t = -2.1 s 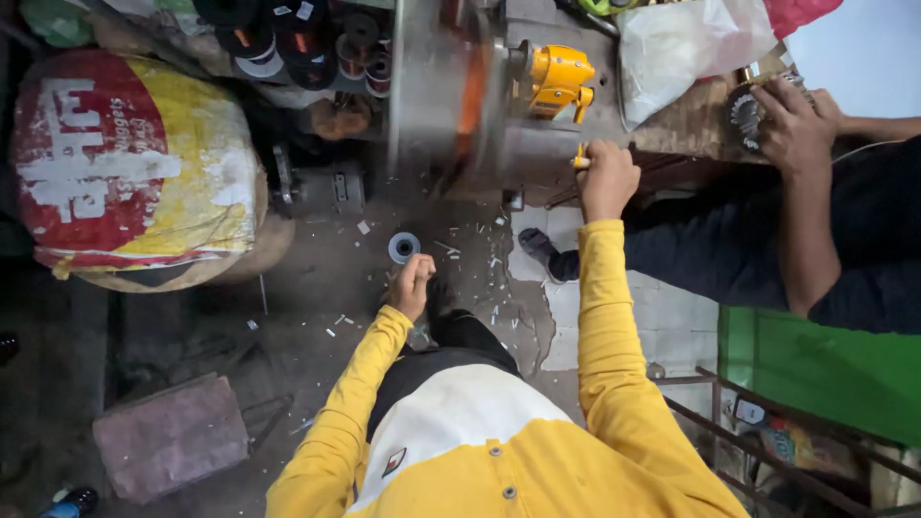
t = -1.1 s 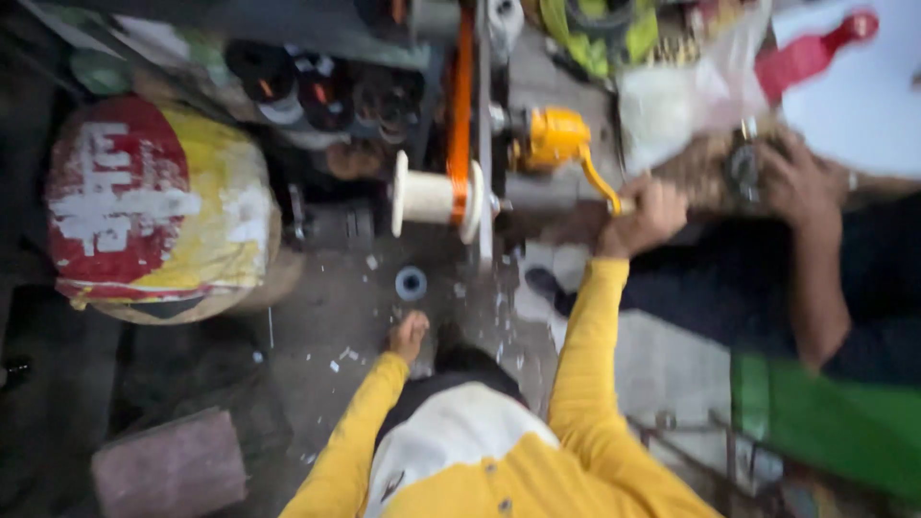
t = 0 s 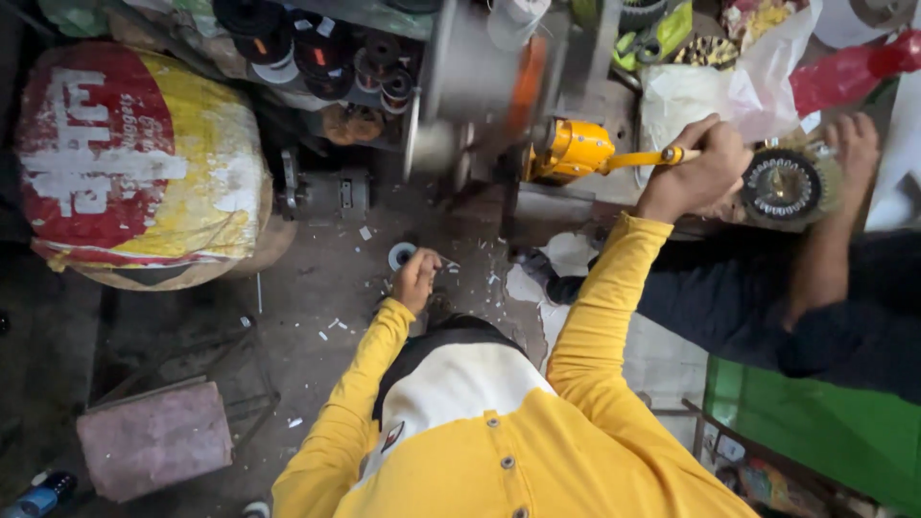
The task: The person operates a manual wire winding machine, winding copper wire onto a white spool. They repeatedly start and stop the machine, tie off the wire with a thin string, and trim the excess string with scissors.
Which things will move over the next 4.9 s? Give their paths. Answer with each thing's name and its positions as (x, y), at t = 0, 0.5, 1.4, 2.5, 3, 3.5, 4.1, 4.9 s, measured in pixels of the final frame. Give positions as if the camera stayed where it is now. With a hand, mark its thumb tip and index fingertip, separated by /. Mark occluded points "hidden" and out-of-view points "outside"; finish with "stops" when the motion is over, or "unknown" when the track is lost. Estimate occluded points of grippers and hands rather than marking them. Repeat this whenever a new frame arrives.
yellow winder crank handle: (673, 155) (663, 107) (606, 177) (587, 182) (617, 201) stops
winding arm with white spools and copper coil: (497, 108) (486, 129) (481, 140) (453, 141) (501, 164) (508, 143) (522, 144) (522, 144)
left hand: (432, 259)/(438, 265) (433, 259)/(442, 266) (433, 255)/(441, 260) (421, 268)/(422, 278) (435, 292)/(448, 280) (428, 290)/(442, 281) (428, 276)/(436, 268) (426, 270)/(439, 262)
right hand: (714, 113)/(701, 145) (670, 98)/(671, 101) (602, 158)/(610, 152) (587, 202)/(582, 193) (503, 306)/(499, 257) (464, 244)/(479, 219) (639, 204)/(652, 175) (535, 269)/(539, 254)

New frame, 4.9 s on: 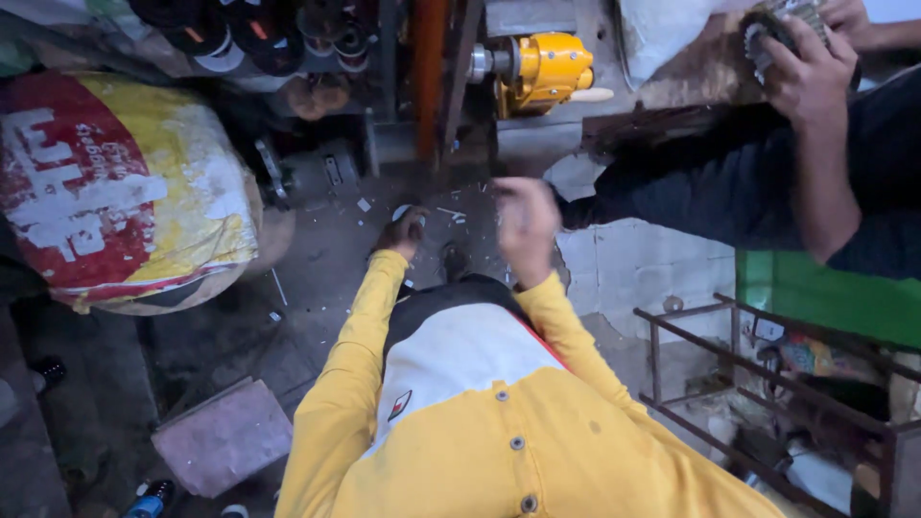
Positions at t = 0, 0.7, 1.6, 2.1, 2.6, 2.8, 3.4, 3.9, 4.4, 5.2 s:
winding arm with white spools and copper coil: (443, 69) (443, 69) (443, 45) (452, 55) (455, 42) (436, 41) (430, 59) (431, 61) (435, 79) (436, 35)
left hand: (413, 226)/(425, 214) (416, 228)/(430, 212) (397, 196)/(393, 184) (401, 3)/outside (415, 10)/outside (360, 126)/(356, 84) (408, 174)/(375, 150) (443, 219)/(431, 191) (456, 186)/(443, 163) (409, 85)/(406, 90)
right hand: (513, 196)/(513, 179) (447, 155)/(452, 140) (437, 46)/outside (430, 50)/outside (438, 44)/outside (433, 34)/outside (433, 32)/outside (440, 21)/outside (448, 17)/outside (440, 22)/outside

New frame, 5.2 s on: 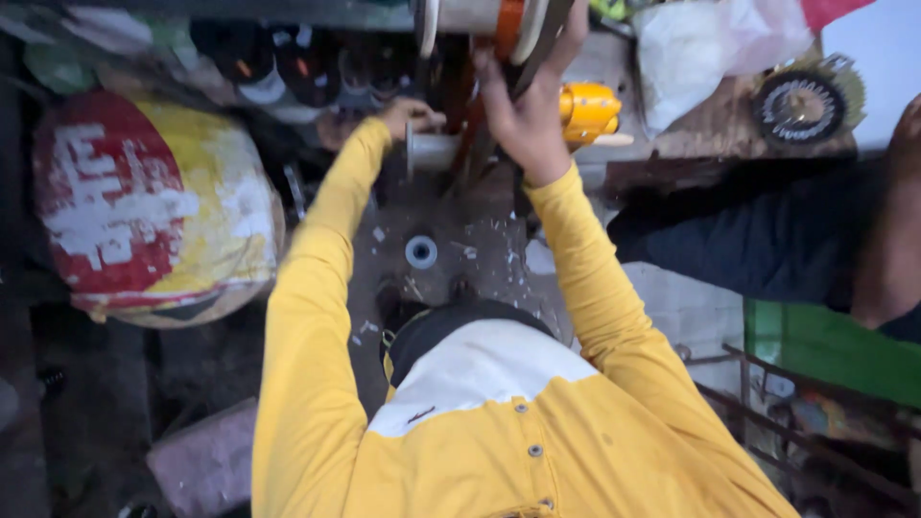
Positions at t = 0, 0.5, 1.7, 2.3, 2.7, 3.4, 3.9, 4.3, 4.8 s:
winding arm with white spools and copper coil: (482, 79) (485, 79) (461, 66) (480, 102) (479, 96) (480, 69) (471, 95) (475, 98) (484, 92)
left hand: (443, 122)/(439, 126) outside (416, 154)/(425, 164) outside (455, 175)/(472, 153) (424, 45)/(434, 56) outside (460, 159)/(467, 121) (432, 145)/(438, 134)
right hand: (487, 68)/(548, 9) (465, 108)/(517, 57) (450, 70)/(537, 12) (449, 122)/(495, 61) (456, 150)/(501, 59) (477, 114)/(553, 50) (465, 149)/(497, 64) (447, 141)/(492, 54) (449, 129)/(479, 74)

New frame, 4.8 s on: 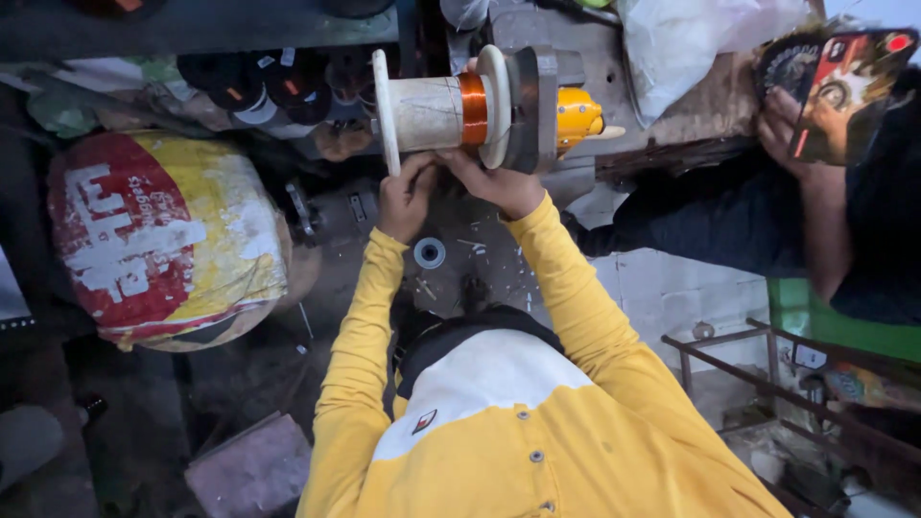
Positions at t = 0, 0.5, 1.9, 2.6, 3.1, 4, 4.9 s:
winding arm with white spools and copper coil: (475, 115) (480, 96) (460, 93) (475, 102) (469, 89) (467, 154) (481, 143)
left hand: (430, 168)/(435, 156) (328, 81)/(323, 89) (440, 189)/(471, 158) (419, 96)/(419, 100) (439, 94)/(462, 65) (444, 276)/(447, 269) (477, 213)/(479, 199)
right hand: (443, 155)/(468, 97) (454, 138)/(503, 88) (454, 169)/(466, 106) (459, 126)/(549, 71) (459, 127)/(525, 65) (476, 258)/(518, 213) (480, 316)/(473, 308)

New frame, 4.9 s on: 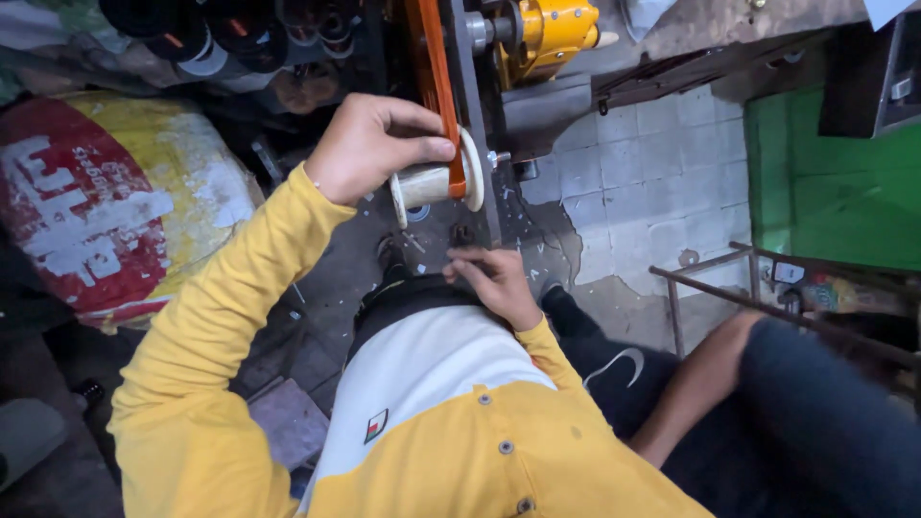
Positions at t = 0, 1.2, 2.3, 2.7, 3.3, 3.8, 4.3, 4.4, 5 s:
winding arm with white spools and copper coil: (446, 65) outside outside outside outside outside outside outside (499, 9)
left hand: (446, 151)/(448, 134) (460, 136)/(460, 122) (443, 137)/(445, 121) (447, 132)/(447, 116) (461, 134)/(462, 118) (463, 139)/(465, 123) (467, 142)/(467, 126) (468, 145)/(468, 128) (489, 158)/(488, 140)
right hand: (458, 264)/(449, 256) outside outside outside outside outside outside outside outside

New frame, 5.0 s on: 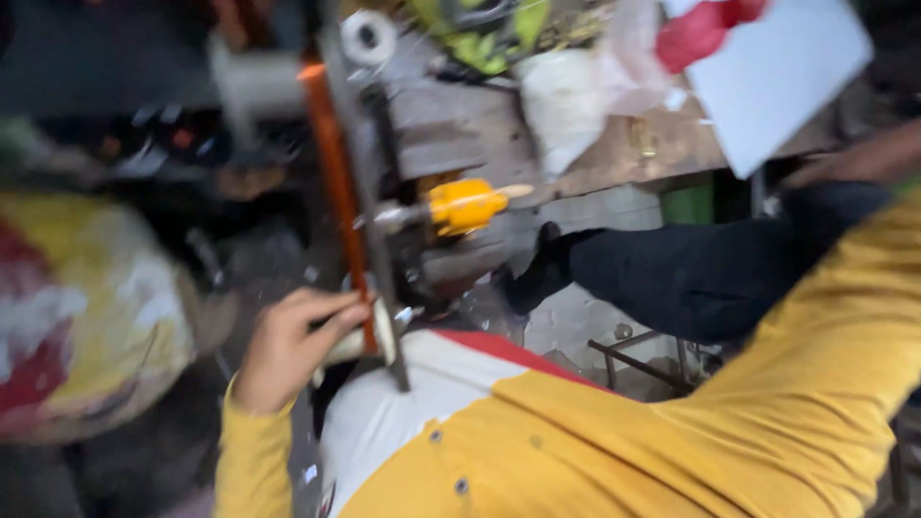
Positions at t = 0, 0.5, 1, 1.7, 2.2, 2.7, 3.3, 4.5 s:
winding arm with white spools and copper coil: (350, 209) (371, 205) (371, 192) (371, 190) (353, 199) stops
thin white string: (532, 53) (453, 91) (389, 228) (389, 224) (377, 235) (383, 231) (364, 239) (373, 250)
left hand: (357, 318)/(359, 299) (372, 280)/(373, 262) (369, 250)/(378, 222) (368, 252)/(364, 230) (333, 262)/(335, 253) (380, 247)/(373, 232) (339, 249)/(330, 239) (368, 268)/(360, 261)
right hand: (633, 95)/(623, 77) (452, 207)/(430, 194) (428, 217)/(419, 197) (412, 228)/(394, 209) (417, 234)/(413, 217) (399, 238)/(400, 225) (407, 239)/(397, 223) (384, 251)/(374, 247)

